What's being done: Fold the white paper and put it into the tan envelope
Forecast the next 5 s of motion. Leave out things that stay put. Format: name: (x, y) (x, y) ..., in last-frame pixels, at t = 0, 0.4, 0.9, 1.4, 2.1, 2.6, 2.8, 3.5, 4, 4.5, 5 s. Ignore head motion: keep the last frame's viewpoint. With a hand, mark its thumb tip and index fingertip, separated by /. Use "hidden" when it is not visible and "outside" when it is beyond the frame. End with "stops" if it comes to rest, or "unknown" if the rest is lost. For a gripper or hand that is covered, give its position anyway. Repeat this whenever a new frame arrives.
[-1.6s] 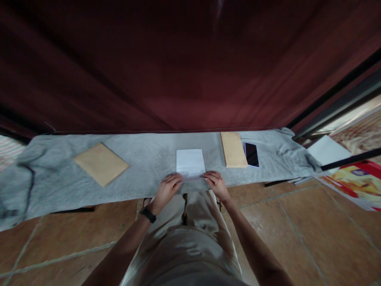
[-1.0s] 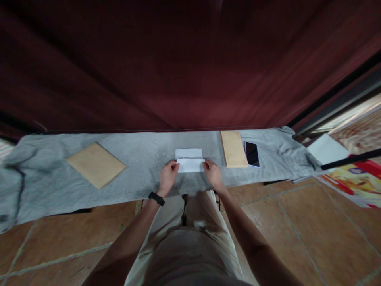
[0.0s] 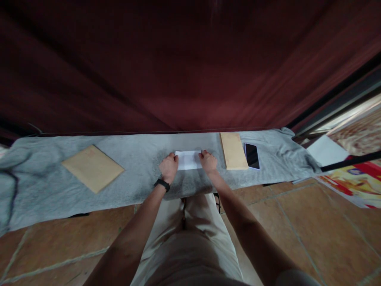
left hand: (176, 157)/(174, 159) (176, 157)/(173, 158) (176, 157)/(173, 157) (187, 165)/(184, 156) (191, 175)/(192, 165) (192, 176)/(191, 164) (192, 176)/(192, 164) (178, 163)/(176, 154) (180, 159)/(179, 153) (176, 155)/(177, 161) (180, 171)/(174, 177)
right hand: (200, 155)/(203, 156) (201, 154)/(203, 154) (188, 162)/(190, 155) (190, 163)/(191, 154) (196, 162)/(198, 153) (191, 162)/(191, 154) (195, 161)/(195, 153) (197, 161)/(199, 153) (198, 162)/(199, 154) (201, 160)/(197, 158) (196, 163)/(195, 152)

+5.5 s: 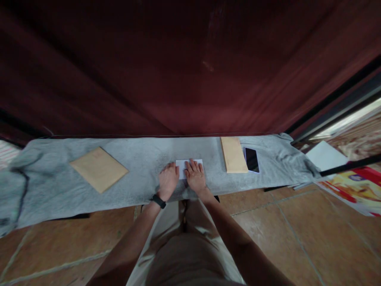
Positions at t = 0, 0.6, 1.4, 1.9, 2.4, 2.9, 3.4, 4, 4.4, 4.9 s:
white paper: (185, 168) (188, 166) (189, 169) (190, 169) (189, 169) (187, 167) (186, 174) (185, 175) (186, 176) (188, 175)
tan envelope: (99, 169) (99, 169) (99, 169) (99, 169) (99, 169) (99, 169) (99, 169) (99, 169) (99, 169) (109, 168)
left hand: (179, 168)/(178, 168) (189, 171)/(185, 161) (178, 172)/(175, 163) (176, 171)/(175, 161) (176, 170)/(175, 160) (171, 170)/(177, 168) (172, 176)/(178, 174) (176, 182)/(185, 175) (178, 184)/(178, 173) unknown
right hand: (186, 172)/(186, 163) (191, 171)/(191, 162) (202, 170)/(204, 162) (202, 165)/(201, 159) (200, 163)/(201, 162) (204, 168)/(203, 169) (199, 171)/(199, 168) (188, 182)/(187, 172) (194, 182)/(195, 171) (195, 182)/(197, 171)

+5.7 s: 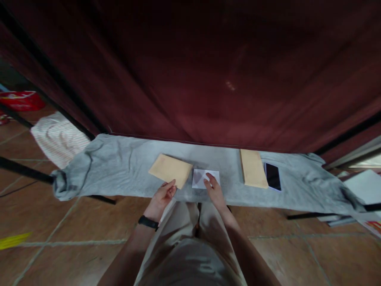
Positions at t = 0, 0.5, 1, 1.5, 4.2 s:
tan envelope: (170, 171) (178, 175) (182, 176) (186, 187) (183, 188)
left hand: (176, 182)/(170, 184) (183, 189)/(179, 188) (191, 199)/(187, 199) (187, 199)/(193, 176) (179, 197)/(190, 177)
right hand: (205, 181)/(204, 175) (194, 185)/(193, 182) (197, 184)/(194, 182) (203, 192)/(197, 189) (203, 193)/(199, 183)

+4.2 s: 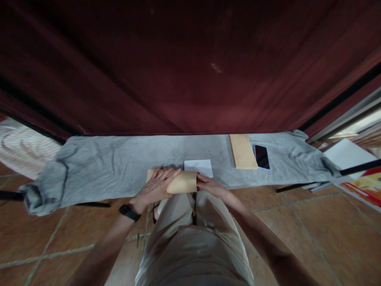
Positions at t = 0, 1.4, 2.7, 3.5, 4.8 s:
tan envelope: (174, 182) (161, 174) (161, 174) (168, 173) (182, 173)
left hand: (171, 191)/(179, 171) (160, 185)/(162, 162) (160, 184)/(164, 163) (166, 184)/(172, 162) (180, 186)/(186, 162)
right hand: (194, 184)/(190, 175) (207, 169)/(209, 168) (209, 173)/(206, 174) (205, 173)/(205, 177) (201, 173)/(199, 177)

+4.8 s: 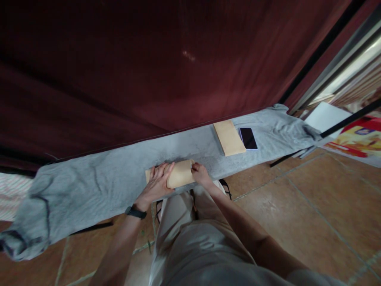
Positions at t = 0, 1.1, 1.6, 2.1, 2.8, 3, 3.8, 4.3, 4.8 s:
tan envelope: (172, 176) (176, 165) (179, 158) (175, 158) stops
left hand: (173, 188)/(172, 164) (174, 178)/(172, 158) (189, 174)/(184, 168) (175, 176)/(170, 166) (177, 178)/(180, 172) (176, 180)/(181, 174) (179, 150)/(178, 143) (185, 163)/(186, 154) (186, 180)/(186, 170)
right hand: (191, 170)/(190, 174) (194, 166)/(194, 165) (193, 166)/(195, 166) (196, 169)/(195, 161) (189, 172)/(185, 169) stops

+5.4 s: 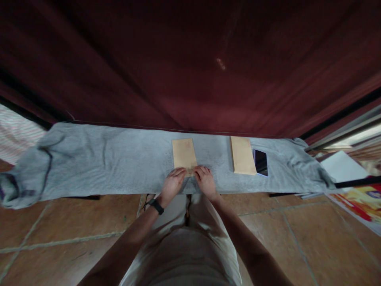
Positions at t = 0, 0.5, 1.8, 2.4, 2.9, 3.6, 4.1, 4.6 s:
tan envelope: (185, 157) (185, 157) (185, 158) (184, 157) (195, 150) (193, 162) stops
left hand: (184, 177)/(189, 173) (179, 187)/(185, 175) (177, 187)/(180, 177) (182, 174)/(177, 162) (194, 169)/(193, 159) (189, 157)/(190, 149) (193, 149)/(195, 143) (198, 157)/(200, 149)
right hand: (195, 173)/(193, 173) (178, 186)/(179, 174) (184, 188)/(186, 174) (190, 184)/(191, 172) (196, 170)/(193, 173) (196, 179)/(189, 185) (194, 178)/(191, 181) unknown

